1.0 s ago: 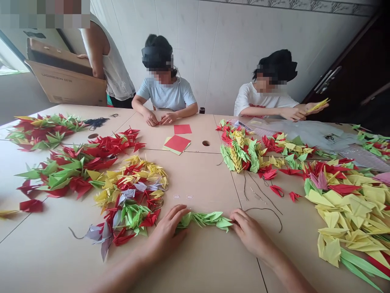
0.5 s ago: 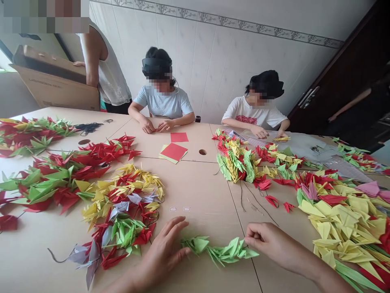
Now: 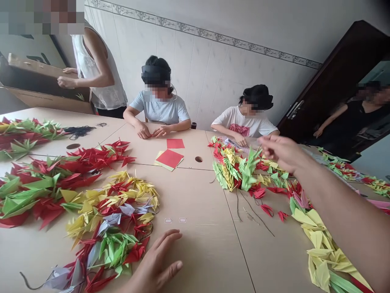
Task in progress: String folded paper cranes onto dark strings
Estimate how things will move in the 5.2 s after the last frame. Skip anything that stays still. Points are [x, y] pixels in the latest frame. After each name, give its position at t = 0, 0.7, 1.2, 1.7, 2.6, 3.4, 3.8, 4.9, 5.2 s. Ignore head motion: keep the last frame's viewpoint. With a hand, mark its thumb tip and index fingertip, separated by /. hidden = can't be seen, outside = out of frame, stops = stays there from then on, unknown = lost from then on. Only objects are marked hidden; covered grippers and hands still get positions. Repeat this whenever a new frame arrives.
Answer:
string of green paper cranes: [249, 169] [241, 175] stops
string of yellow paper cranes: [143, 191] [143, 191] [143, 191] [144, 196] hidden [191, 239] [200, 235] stops
left hand: [178, 263]/[181, 237] [180, 267]/[182, 240] [129, 210]/[134, 208] [146, 209]/[147, 200] unknown
right hand: [256, 138]/[255, 141] [242, 178]/[243, 173] [199, 251]/[196, 234] [196, 252]/[196, 236] [197, 248]/[197, 235] [193, 241]/[201, 215] [210, 224]/[211, 214] [214, 222]/[216, 212] [214, 223]/[215, 212]

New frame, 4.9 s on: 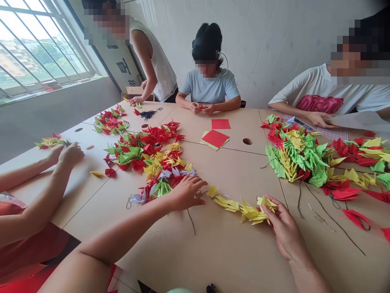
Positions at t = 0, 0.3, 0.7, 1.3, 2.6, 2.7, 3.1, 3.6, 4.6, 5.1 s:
string of yellow paper cranes: [243, 208] [241, 208] [241, 209] [242, 208] [238, 201] [237, 194] [228, 187] [231, 183] [232, 184] [234, 194]
left hand: [205, 204]/[208, 188] [197, 195]/[197, 196] [195, 195]/[200, 194] [198, 167]/[199, 169] [242, 178]/[248, 171] [241, 170]/[248, 165] [236, 167]/[240, 161] [231, 162]/[236, 166] [229, 173]/[231, 175] [246, 185]/[235, 180]
right hand: [262, 202]/[264, 195] [261, 202]/[263, 195] [261, 202]/[263, 195] [260, 202]/[262, 196] [246, 189]/[245, 176] [244, 182]/[244, 168] [241, 180]/[238, 158] [248, 175]/[242, 165] [249, 179]/[242, 178] [242, 183]/[242, 190]

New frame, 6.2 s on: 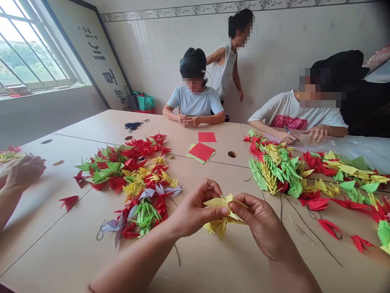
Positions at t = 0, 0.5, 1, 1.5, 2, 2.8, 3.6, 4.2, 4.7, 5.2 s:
string of yellow paper cranes: [219, 216] [219, 214] [216, 220] [218, 217] [217, 216] [219, 225] [226, 230] [222, 231] [218, 229] [218, 231]
left hand: [230, 206]/[219, 196] [223, 195]/[217, 186] [230, 208]/[225, 199] [224, 195]/[221, 198] [225, 192]/[220, 199] [233, 212]/[221, 211] [232, 218]/[226, 211] [232, 224]/[222, 218] [232, 218]/[222, 213] [233, 219]/[221, 214]
right hand: [229, 202]/[227, 211] [230, 196]/[229, 204] [239, 190]/[240, 200] [238, 188]/[232, 187] [231, 199]/[230, 205] [230, 209]/[235, 219] [231, 214]/[235, 222] [227, 212]/[232, 225] [226, 214]/[233, 224] [227, 211]/[235, 225]

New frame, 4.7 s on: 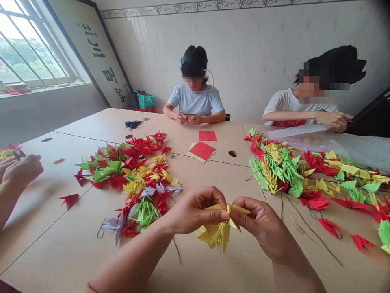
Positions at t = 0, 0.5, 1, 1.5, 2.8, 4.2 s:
string of yellow paper cranes: [219, 228] [219, 230] [220, 226] [219, 219] [225, 213] [210, 218]
left hand: [233, 217]/[223, 212] [234, 218]/[222, 212] [230, 206]/[221, 205] [231, 208]/[220, 199] [228, 202]/[224, 192] [229, 200]/[231, 188]
right hand: [227, 213]/[234, 223] [228, 210]/[237, 224] [227, 205]/[233, 219] [228, 204]/[231, 216] [235, 196]/[234, 206] [224, 206]/[224, 202]

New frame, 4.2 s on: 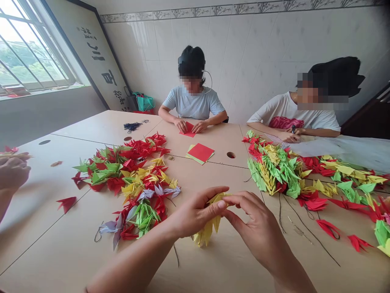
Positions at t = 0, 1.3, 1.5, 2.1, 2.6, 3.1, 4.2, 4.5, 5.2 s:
string of yellow paper cranes: [208, 220] [218, 218] [217, 221] [217, 229] [218, 231] [219, 233] [218, 229] [216, 227] [222, 226]
left hand: [227, 201]/[230, 189] [228, 204]/[230, 202] [230, 209]/[226, 207] [233, 220]/[222, 213] [232, 227]/[224, 220] [232, 224]/[226, 219] [232, 217]/[222, 213] [232, 213]/[218, 204] [229, 214]/[221, 198]
right hand: [223, 207]/[223, 203] [227, 205]/[230, 211] [225, 210]/[229, 214] [225, 218]/[227, 220] [224, 221]/[229, 224] [226, 223]/[229, 223] [226, 216]/[230, 222] stops

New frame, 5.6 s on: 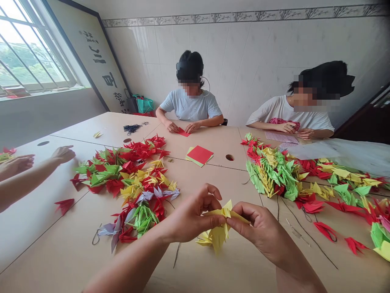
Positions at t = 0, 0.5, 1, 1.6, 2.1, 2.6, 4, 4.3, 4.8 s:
string of yellow paper cranes: [218, 228] [218, 228] [223, 214] [212, 219] [211, 226] [218, 218] [220, 221] [218, 221] [221, 223]
left hand: [228, 219]/[219, 205] [227, 210]/[219, 203] [232, 222]/[224, 202] [223, 197]/[221, 199] [224, 199]/[231, 200] [230, 215]/[229, 194] [230, 209]/[217, 211] [226, 208]/[222, 208] [228, 214]/[219, 214]
right hand: [224, 217]/[230, 227] [225, 214]/[231, 223] [239, 197]/[237, 205] [242, 195]/[243, 189] [228, 206]/[229, 212] [244, 196]/[247, 204] [226, 208]/[227, 217] [226, 206]/[228, 216] [225, 209]/[227, 218]

